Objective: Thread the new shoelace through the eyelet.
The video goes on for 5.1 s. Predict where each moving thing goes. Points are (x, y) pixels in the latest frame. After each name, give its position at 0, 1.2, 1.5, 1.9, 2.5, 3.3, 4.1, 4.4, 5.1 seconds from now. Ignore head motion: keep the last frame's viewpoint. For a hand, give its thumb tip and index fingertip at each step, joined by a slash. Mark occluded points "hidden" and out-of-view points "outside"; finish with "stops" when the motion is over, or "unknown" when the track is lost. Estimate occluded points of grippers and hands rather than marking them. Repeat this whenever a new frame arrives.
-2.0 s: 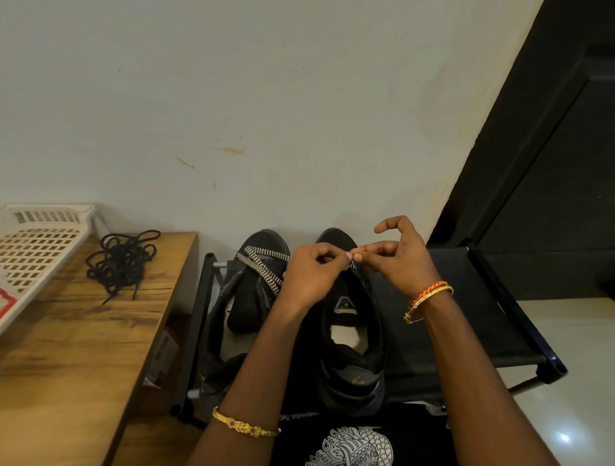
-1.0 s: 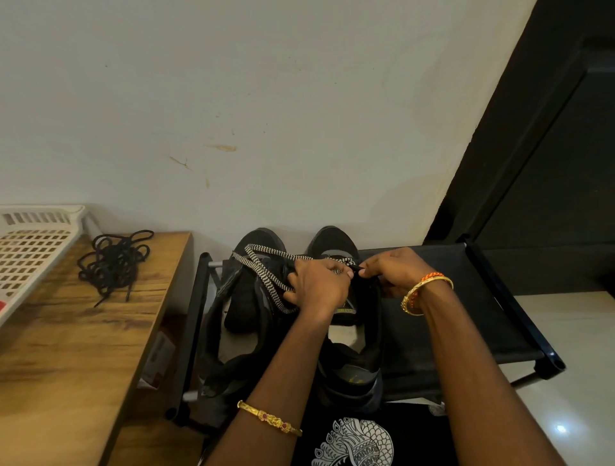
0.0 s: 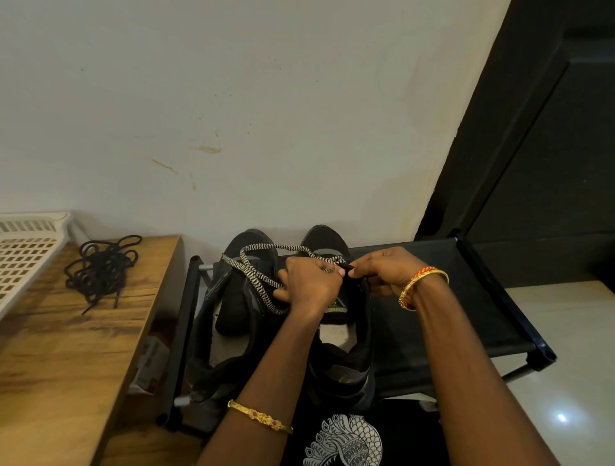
black-and-white striped shoelace: (274, 250) (291, 249) (330, 263) (329, 263) (329, 264) (329, 265) (328, 264) (365, 270) (333, 265)
left hand: (340, 267)/(336, 270) (340, 268)/(339, 265) (336, 269)/(325, 252) (338, 283)/(286, 243) (325, 288)/(295, 264) (302, 263)/(304, 274) (306, 246)/(298, 246) (361, 230)/(373, 244) (327, 228)/(340, 244)
right hand: (351, 276)/(346, 269) (358, 260)/(362, 270) (426, 252)/(417, 251) (427, 241)/(432, 233) (427, 263)/(424, 266) (366, 270)/(369, 277) (381, 249)/(373, 245) (367, 226)/(360, 211) (375, 220)/(380, 206)

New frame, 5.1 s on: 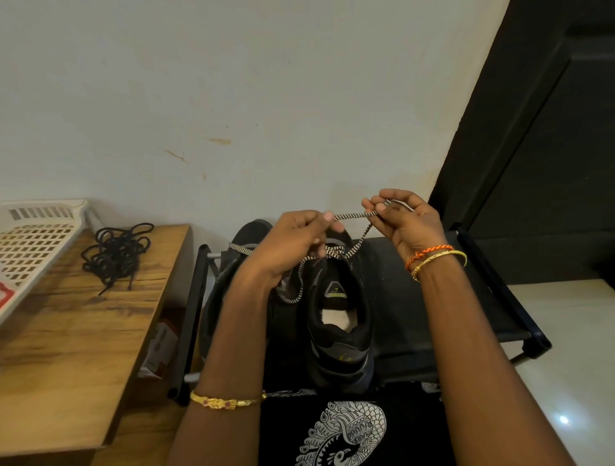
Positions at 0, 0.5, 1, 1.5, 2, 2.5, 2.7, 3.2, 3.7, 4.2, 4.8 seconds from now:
black-and-white striped shoelace: (336, 251) (331, 250) (326, 249) (318, 252) (323, 248) (326, 250) stops
left hand: (331, 215)/(343, 230) (270, 232)/(279, 236) (314, 233)/(317, 236) (328, 239)/(327, 248) (329, 266)/(325, 261) (316, 262)/(320, 261) (317, 262)/(320, 260) (315, 262)/(319, 260) (319, 264)/(317, 258) (321, 263)/(321, 255) (319, 256)/(321, 253)
right hand: (377, 209)/(381, 195) (395, 226)/(407, 215) (380, 221)/(381, 203) (326, 246)/(321, 240) (335, 248)/(334, 244) (326, 259)/(328, 259) (324, 258)/(326, 261) (321, 264)/(322, 261) (331, 266)/(329, 261) (325, 261)/(325, 258) (324, 261)/(327, 261)

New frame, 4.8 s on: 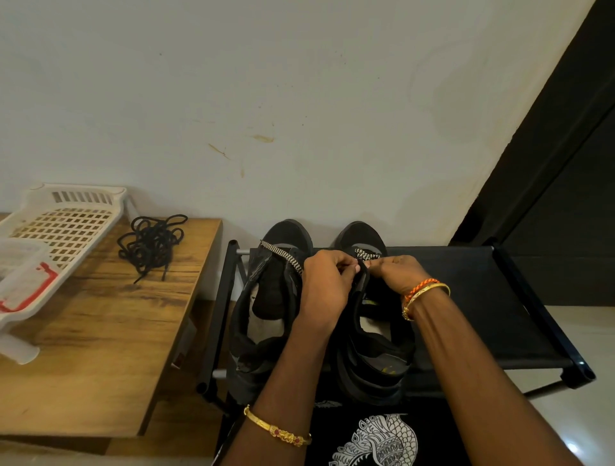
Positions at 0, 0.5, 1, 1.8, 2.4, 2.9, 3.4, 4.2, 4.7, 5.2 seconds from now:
left hand: (354, 263)/(356, 260) (353, 263)/(355, 265) (358, 271)/(355, 271) (340, 255)/(342, 259) (357, 269)/(356, 272) (358, 266)/(355, 274) (353, 268)/(354, 265) (357, 268)/(354, 267) (346, 254)/(338, 262) (359, 258)/(355, 259)
right hand: (359, 268)/(360, 268) (366, 266)/(362, 273) (363, 267)/(365, 273) (373, 267)/(371, 265) (369, 268)/(366, 278) (372, 283)/(370, 279) (357, 280)/(367, 289) (347, 292)/(363, 287) (361, 287)/(381, 297) (357, 289)/(375, 297)

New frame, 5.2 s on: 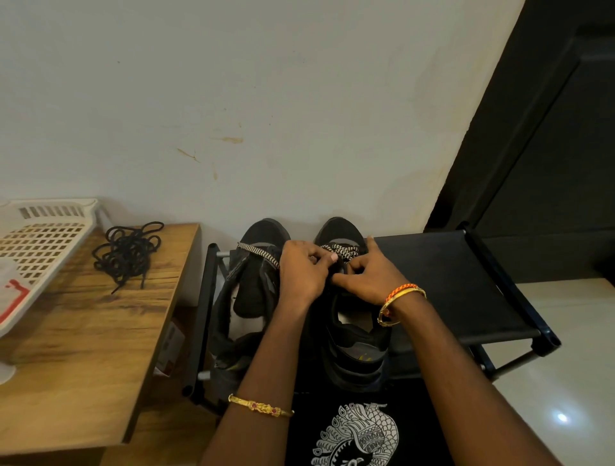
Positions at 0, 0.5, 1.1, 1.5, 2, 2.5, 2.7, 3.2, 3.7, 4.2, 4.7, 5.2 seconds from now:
black-and-white striped shoelace: (342, 252) (339, 253) (307, 261) (341, 253) (328, 255) (334, 255) (338, 253) (327, 254) (332, 251) (342, 251) (352, 252) (351, 251)
left hand: (335, 250)/(331, 252) (291, 244)/(299, 246) (215, 231)/(199, 224) (320, 252)/(323, 251) (297, 250)/(292, 232) (302, 256)/(303, 245) (313, 254)/(327, 216) (339, 190)/(359, 178) (307, 202)/(308, 193) (337, 228)/(332, 211) (349, 248)/(354, 250) (354, 260)/(355, 255)
right hand: (334, 280)/(351, 286) (334, 278)/(350, 284) (343, 264)/(357, 268) (361, 276)/(371, 267) (359, 276)/(366, 266) (353, 273)/(360, 262) (349, 262)/(358, 253) (333, 238)/(331, 222) (377, 217)/(365, 209) (364, 243)/(362, 240) (359, 267)/(357, 265) (377, 265)/(366, 262)

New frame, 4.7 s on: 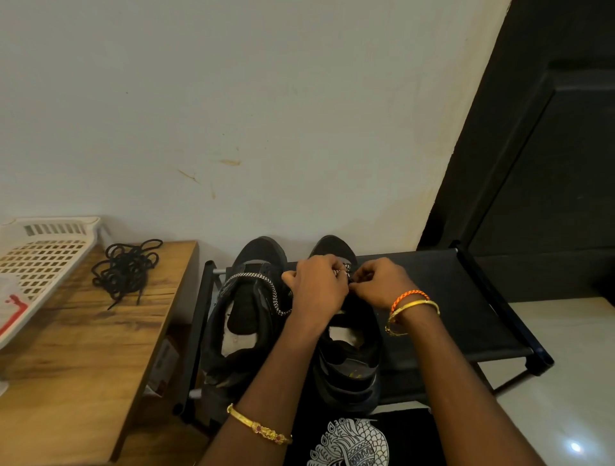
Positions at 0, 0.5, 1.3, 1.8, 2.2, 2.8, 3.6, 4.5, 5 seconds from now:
black-and-white striped shoelace: (343, 269) (342, 268) (341, 268) (343, 270) (335, 273) (330, 274) (338, 272) (350, 276) (377, 270)
left hand: (341, 265)/(346, 267) (345, 277)/(347, 273) (349, 276)/(350, 280) (350, 280)/(349, 274) (335, 297)/(304, 279) (332, 298)/(323, 309) (334, 274)/(308, 267) (336, 253)/(330, 253) (355, 276)/(363, 277)
right hand: (350, 284)/(349, 282) (368, 282)/(357, 279) (362, 275)/(357, 278) (359, 275)/(357, 281) (391, 276)/(386, 278) (398, 271)/(399, 263) (400, 280)/(403, 274) (401, 258)/(389, 243) (401, 252)/(405, 239)

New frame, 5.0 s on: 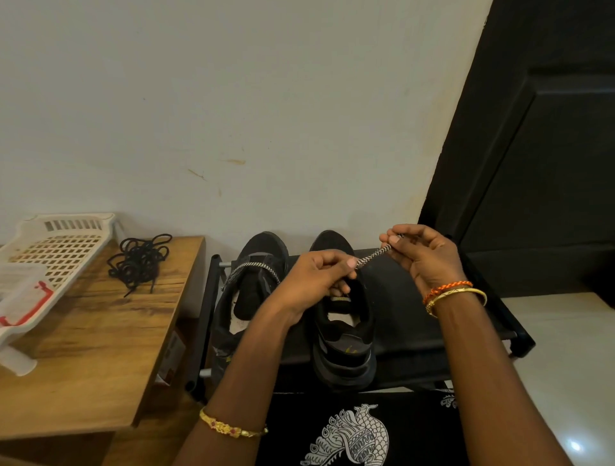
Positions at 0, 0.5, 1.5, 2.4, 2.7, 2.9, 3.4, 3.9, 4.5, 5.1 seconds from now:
black-and-white striped shoelace: (370, 257) (334, 260) (335, 261) (327, 260) (329, 259) (330, 258) (330, 262) (309, 265) (331, 262) (328, 263)
left hand: (350, 262)/(357, 263) (323, 251)/(324, 255) (322, 279)/(321, 272) (315, 279)/(316, 275) (320, 277)/(320, 275) (317, 266)/(320, 272) (300, 255)/(303, 270) (173, 224)/(177, 225) (319, 263)/(324, 264) (294, 257)/(303, 236)
right hand: (392, 241)/(395, 229) (380, 247)/(388, 232) (351, 256)/(350, 258) (325, 268)/(328, 272) (328, 269)/(325, 273) (328, 270)/(325, 271) (346, 294)/(363, 265) (346, 299)/(375, 274) (346, 281)/(351, 269) (345, 285)/(347, 272)

